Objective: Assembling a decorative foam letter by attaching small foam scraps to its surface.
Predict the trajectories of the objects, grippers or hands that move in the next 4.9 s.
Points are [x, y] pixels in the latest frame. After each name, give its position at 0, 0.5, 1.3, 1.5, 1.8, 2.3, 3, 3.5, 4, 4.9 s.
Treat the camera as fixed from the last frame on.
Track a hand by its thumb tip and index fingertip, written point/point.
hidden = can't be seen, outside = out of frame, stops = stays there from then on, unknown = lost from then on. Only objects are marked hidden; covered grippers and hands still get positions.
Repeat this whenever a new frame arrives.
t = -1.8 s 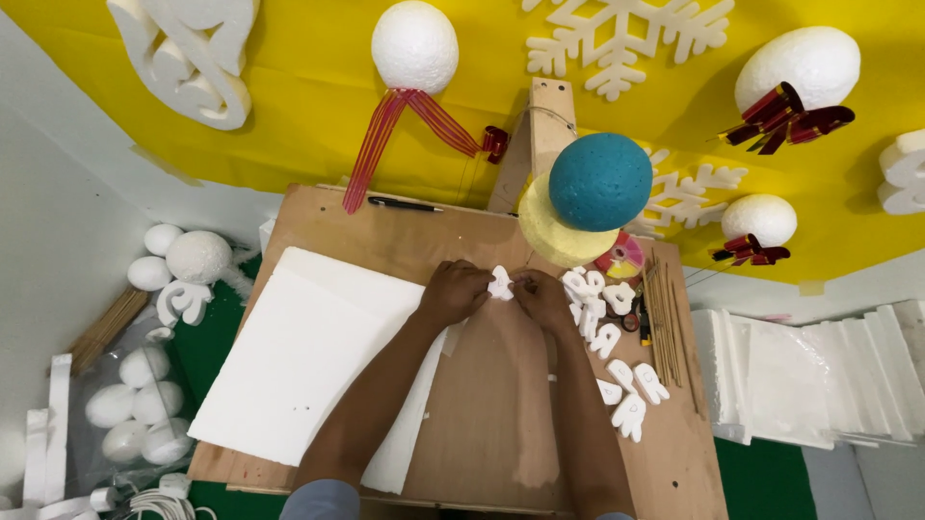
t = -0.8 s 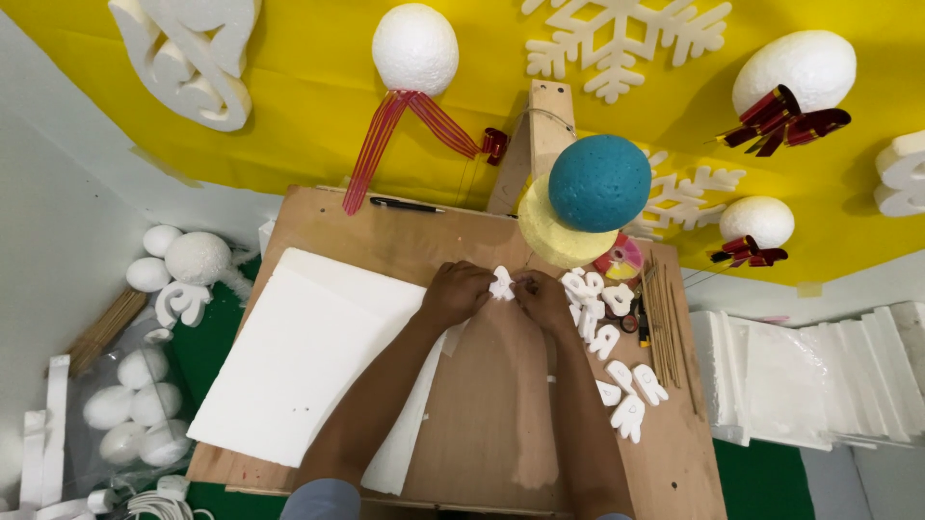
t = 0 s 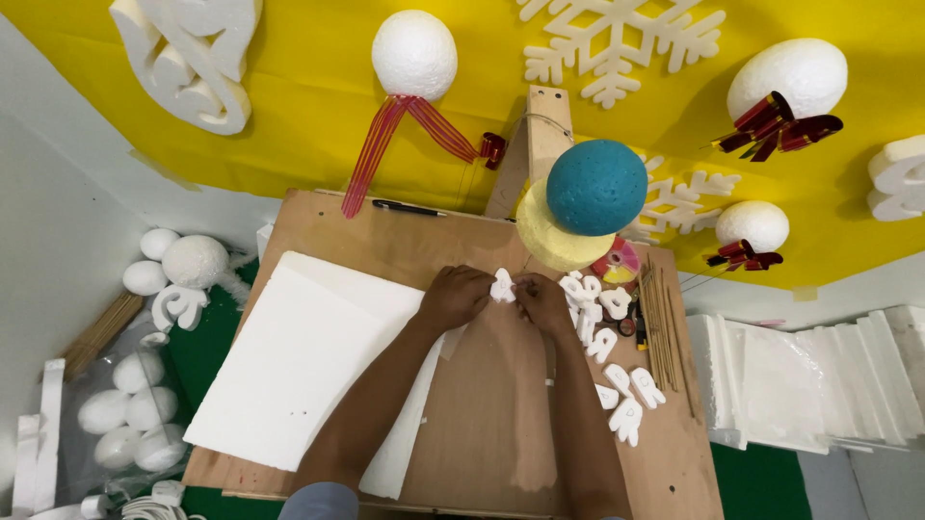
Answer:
small white foam letter A: [503, 287] [530, 276] [523, 397] [517, 393] [573, 326] [522, 267] [505, 278] [502, 282] stops
left hand: [484, 297]/[492, 287] [462, 296]/[466, 287] [510, 413]/[510, 381] [505, 414]/[503, 383] [462, 357]/[462, 335] [481, 278]/[491, 263] [479, 284]/[491, 275] [484, 291]/[487, 287] [485, 292]/[488, 285] [485, 294]/[492, 280]
right hand: [518, 288]/[514, 284] [544, 279]/[547, 273] [552, 404]/[543, 394] [537, 405]/[537, 389] [585, 336]/[598, 321] [530, 270]/[535, 251] [511, 278]/[516, 263] [512, 282]/[510, 269] [510, 284]/[508, 271] [510, 288]/[508, 277]

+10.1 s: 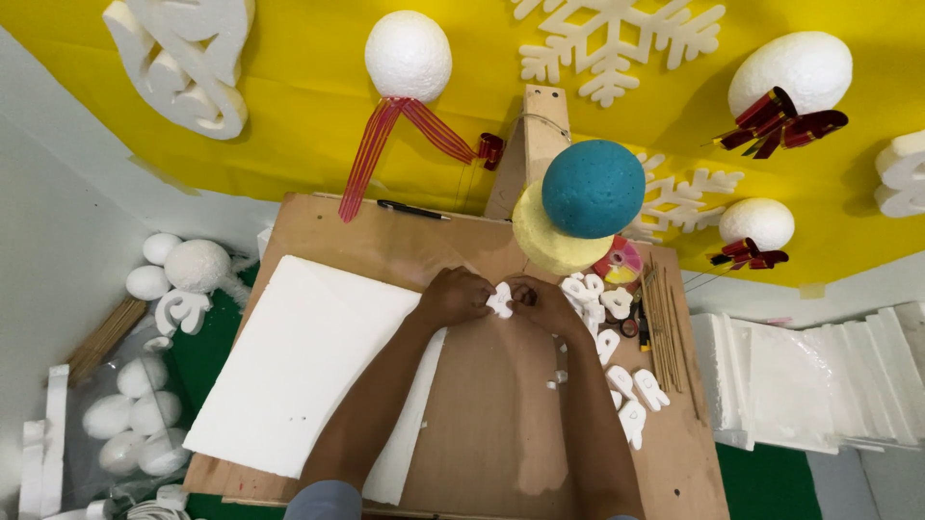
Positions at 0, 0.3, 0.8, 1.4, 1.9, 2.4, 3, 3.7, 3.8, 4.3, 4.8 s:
right hand: [507, 306]/[506, 285] [509, 307]/[508, 286] [509, 307]/[507, 290] [510, 310]/[508, 292] [509, 310]/[507, 292] [508, 312]/[506, 295] [506, 313]/[506, 294] [509, 321]/[506, 298] [509, 326]/[505, 298] stops

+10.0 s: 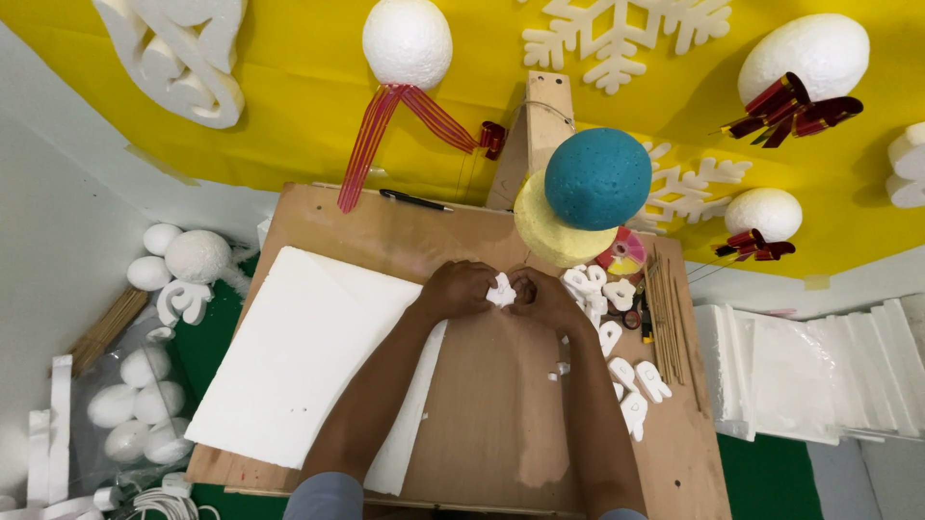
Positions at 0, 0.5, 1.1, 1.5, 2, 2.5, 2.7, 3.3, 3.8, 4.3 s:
small white foam letter A: [502, 290] [501, 290] [502, 289] [500, 287] [499, 283] [500, 278] [500, 272] [571, 269] [527, 344] [516, 351]
left hand: [488, 304]/[495, 290] [489, 303]/[494, 290] [488, 301]/[494, 289] [487, 297]/[495, 285] [488, 296]/[494, 281] [488, 292]/[494, 278] [487, 290]/[497, 275] [493, 290]/[494, 282] [498, 335]/[506, 328] [507, 358]/[510, 347]
right hand: [508, 313]/[508, 286] [511, 312]/[510, 286] [506, 310]/[510, 285] [508, 307]/[508, 280] [510, 301]/[500, 279] [513, 294]/[504, 278] [511, 288]/[506, 273] [565, 289]/[586, 271] [525, 368]/[546, 350] [517, 371]/[525, 356]

